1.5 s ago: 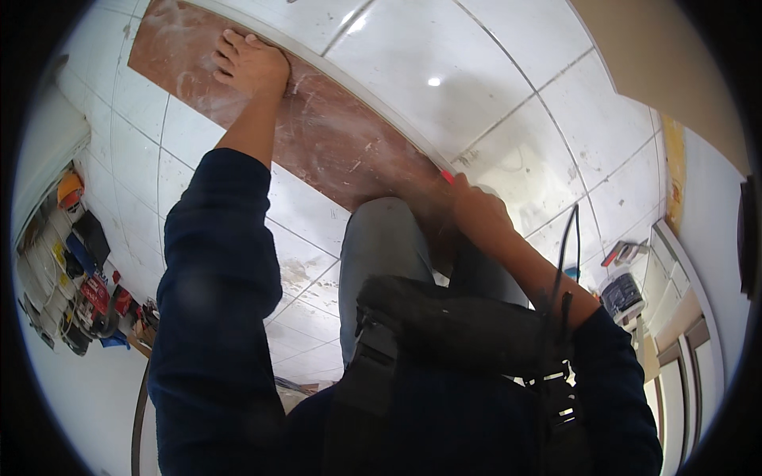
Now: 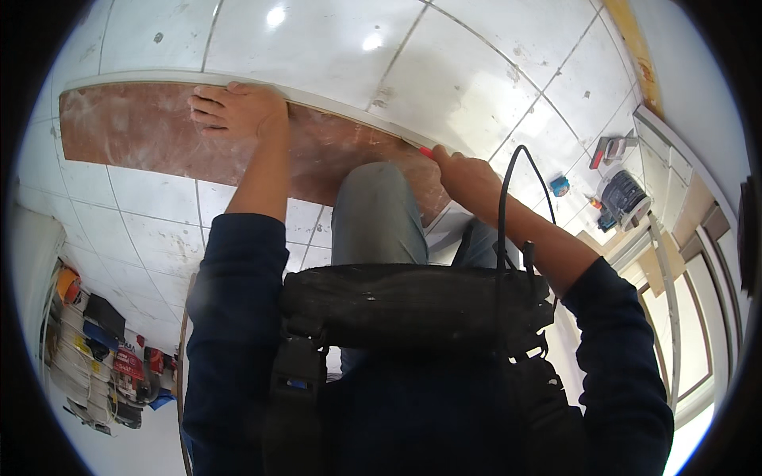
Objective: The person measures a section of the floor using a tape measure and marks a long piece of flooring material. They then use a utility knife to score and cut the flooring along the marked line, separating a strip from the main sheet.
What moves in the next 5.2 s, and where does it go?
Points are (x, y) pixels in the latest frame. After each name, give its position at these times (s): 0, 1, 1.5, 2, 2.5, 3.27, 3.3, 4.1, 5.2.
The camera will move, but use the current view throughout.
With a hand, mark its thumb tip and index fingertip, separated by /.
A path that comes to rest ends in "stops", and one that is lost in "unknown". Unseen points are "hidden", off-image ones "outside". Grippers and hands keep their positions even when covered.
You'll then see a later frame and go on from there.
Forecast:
red utility knife: (426, 152) (479, 179) (482, 178) (578, 229) (509, 169) (477, 151) (470, 151) (493, 161) (495, 184)
reddish-brown wooden plank: (292, 149) (292, 149) (292, 149) (292, 149) (293, 153) (287, 185) (283, 187) (315, 137) (334, 169)
long gypsum board strip, white on one side and tan on the other: (304, 99) (304, 99) (304, 99) (304, 99) (320, 91) (300, 100) (291, 102) (274, 91) (274, 91)
left hand: (228, 82)/(194, 89) (217, 84)/(185, 90) (217, 82)/(185, 88) (230, 67)/(194, 78) (231, 103)/(190, 122) (242, 207)/(235, 191) (247, 207)/(240, 190) (298, 176)/(301, 187) (240, 168)/(240, 172)
right hand: (446, 169)/(443, 158) (496, 194)/(493, 182) (496, 192)/(495, 181) (565, 230)/(569, 221) (495, 172)/(494, 173) (462, 155)/(453, 152) (458, 157)/(450, 155) (483, 172)/(485, 166) (487, 189)/(494, 184)

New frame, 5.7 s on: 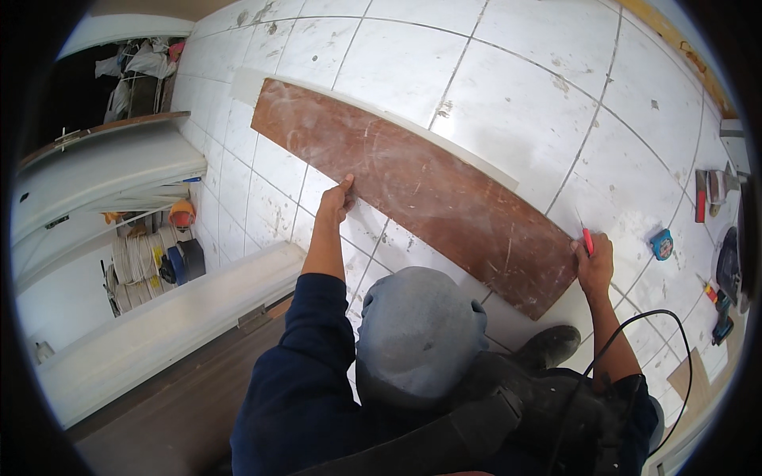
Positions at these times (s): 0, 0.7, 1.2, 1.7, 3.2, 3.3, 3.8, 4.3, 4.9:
red utility knife: (587, 240) (591, 236) (589, 235) (593, 236) (589, 231) (591, 231) (575, 203) (461, 158) (517, 176)
reddish-brown wooden plank: (411, 184) (419, 191) (414, 192) (413, 189) (418, 194) (427, 194) (392, 175) stops
left hand: (351, 174)/(351, 183) (347, 175)/(348, 184) (345, 179)/(347, 186) (351, 176)/(351, 185) (355, 173)/(334, 173) (373, 172)/(331, 158) (452, 180)/(398, 136) stops
right hand: (576, 246)/(584, 244) (574, 244)/(582, 246) (575, 244)/(583, 246) (577, 244)/(587, 244) (574, 241)/(583, 243) (574, 241)/(583, 243) (567, 213)/(579, 204) (474, 178)/(476, 163) (512, 194)/(522, 179)

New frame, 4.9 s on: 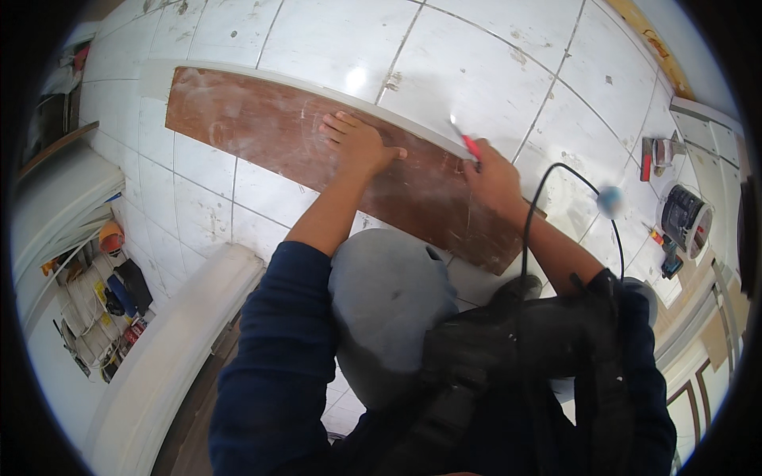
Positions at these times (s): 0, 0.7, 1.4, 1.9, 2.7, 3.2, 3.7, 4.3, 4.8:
red utility knife: (470, 145) (484, 155) (417, 132) (412, 133) (439, 140) (438, 147) (520, 189) (414, 131) (468, 159)
reddish-brown wooden plank: (339, 158) (373, 171) (335, 154) stops
left hand: (404, 151)/(336, 115) (395, 152)/(364, 93) (398, 153)/(329, 110) (396, 151)/(335, 113) (399, 152)/(332, 111) (398, 152)/(331, 112) (399, 149)/(336, 107) stops
right hand: (466, 164)/(474, 148) (483, 179)/(488, 171) (426, 147)/(430, 134) (425, 152)/(430, 139) (454, 157)/(455, 145) (457, 162)/(457, 155) (532, 201)/(532, 192) (432, 143)/(430, 133) (482, 172)/(483, 164)

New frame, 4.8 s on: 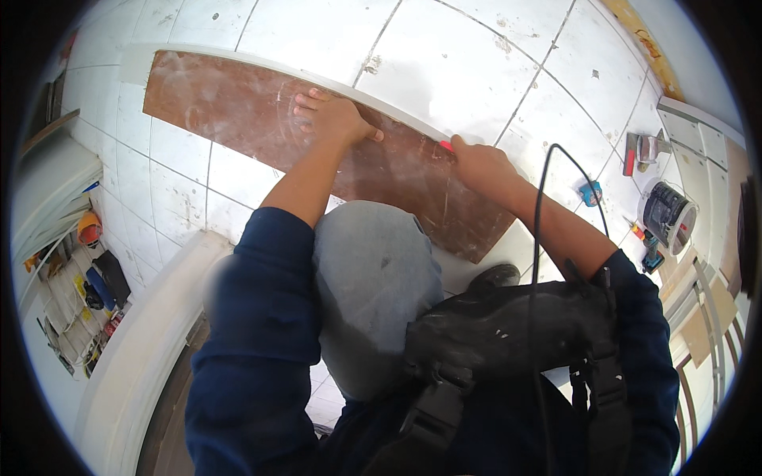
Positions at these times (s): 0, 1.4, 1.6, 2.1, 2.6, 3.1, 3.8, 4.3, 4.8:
red utility knife: (446, 146) (491, 165) (539, 117) (435, 109) (443, 108) (424, 217) (388, 188) (386, 188) (443, 233)
reddish-brown wooden plank: (327, 143) (320, 159) (359, 80) (403, 29) stops
long gypsum board strip, white on one side and tan on the other: (286, 68) (286, 68) (286, 68) (286, 68) (238, 106) (245, 144) (324, 147) (331, 144) (312, 175)
left hand: (374, 139)/(314, 93) (301, 163)/(303, 154) (335, 103)/(333, 86) (376, 157)/(376, 151) (394, 164)/(406, 152) (218, 118)/(228, 112) (301, 141)/(305, 134) (305, 140)/(306, 136) (211, 146)/(220, 139)
right hand: (460, 159)/(462, 152) (486, 181)/(496, 174) (527, 132)/(533, 129) (438, 124)/(432, 106) (444, 138)/(450, 117) (430, 228)/(433, 217) (407, 190)/(400, 179) (404, 189)/(399, 181) (447, 235)/(447, 226)

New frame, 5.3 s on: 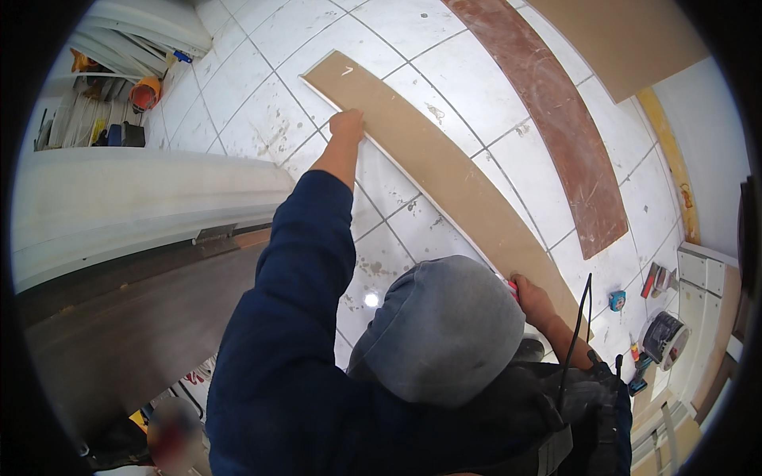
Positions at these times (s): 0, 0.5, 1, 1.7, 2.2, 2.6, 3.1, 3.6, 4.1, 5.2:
red utility knife: (512, 287) (520, 239) (419, 104) (341, 74) (337, 77) (341, 83) (371, 106) (388, 118) (385, 119) (545, 134)
long gypsum board strip, white on one side and tan on the other: (446, 176) (451, 161) (429, 144) (400, 118) (398, 118) (401, 123) (414, 137) (431, 150) (395, 99) (471, 174)
left hand: (359, 112)/(359, 115) (360, 111)/(359, 119) (357, 107)/(355, 113) (359, 109)/(360, 112) (358, 108)/(359, 112) (359, 111)/(358, 114) (354, 107)/(358, 112) (359, 105)/(357, 112) (360, 107)/(357, 114) (547, 171)/(553, 165)
right hand: (513, 292)/(516, 282) (513, 245)/(521, 231) (421, 114)/(418, 96) (343, 81)/(340, 64) (343, 83)/(338, 67) (351, 92)/(343, 73) (379, 113)/(372, 98) (394, 127)/(393, 114) (389, 127)/(395, 121) (544, 121)/(559, 123)

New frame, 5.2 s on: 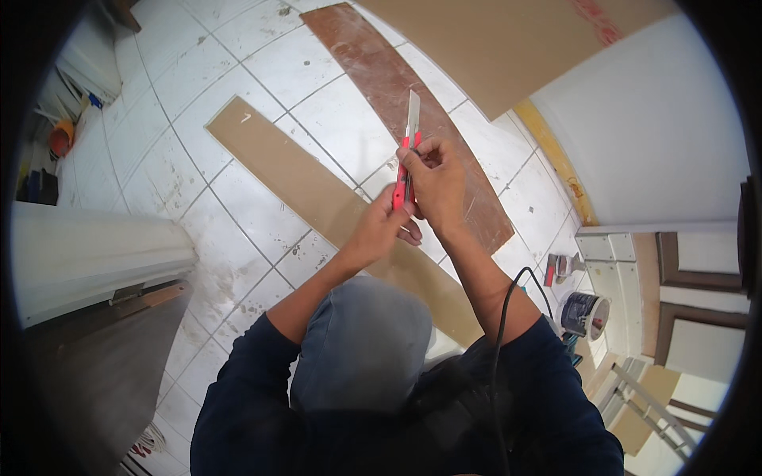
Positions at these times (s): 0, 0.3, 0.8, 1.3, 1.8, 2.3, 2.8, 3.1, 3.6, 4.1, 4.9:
red utility knife: (405, 167) (422, 159) (388, 151) (371, 160) (380, 158) (445, 251) (360, 201) (299, 170) (274, 161) (276, 159) (251, 142)
long gypsum board strip, white on one side and tan on the other: (339, 214) (339, 214) (339, 214) (339, 214) (339, 214) (346, 216) (333, 195) (331, 211) (332, 213) (333, 207) (313, 190)
left hand: (409, 199)/(416, 192) (420, 183)/(426, 178) (382, 183)/(384, 174) (368, 193)/(361, 176) (384, 203)/(379, 168) (297, 211)/(296, 214) (269, 152)/(269, 166) (259, 145)/(254, 157) (255, 143)/(252, 156) (232, 124)/(234, 140) (232, 128)/(230, 143)
right hand: (402, 155)/(418, 154) (429, 163)/(441, 150) (387, 173)/(404, 152) (372, 183)/(381, 185) (384, 173)/(382, 179) (439, 260)/(448, 256) (363, 214)/(371, 202) (302, 180)/(310, 173) (282, 171)/(285, 163) (278, 168)/(285, 162) (262, 152)/(264, 144)

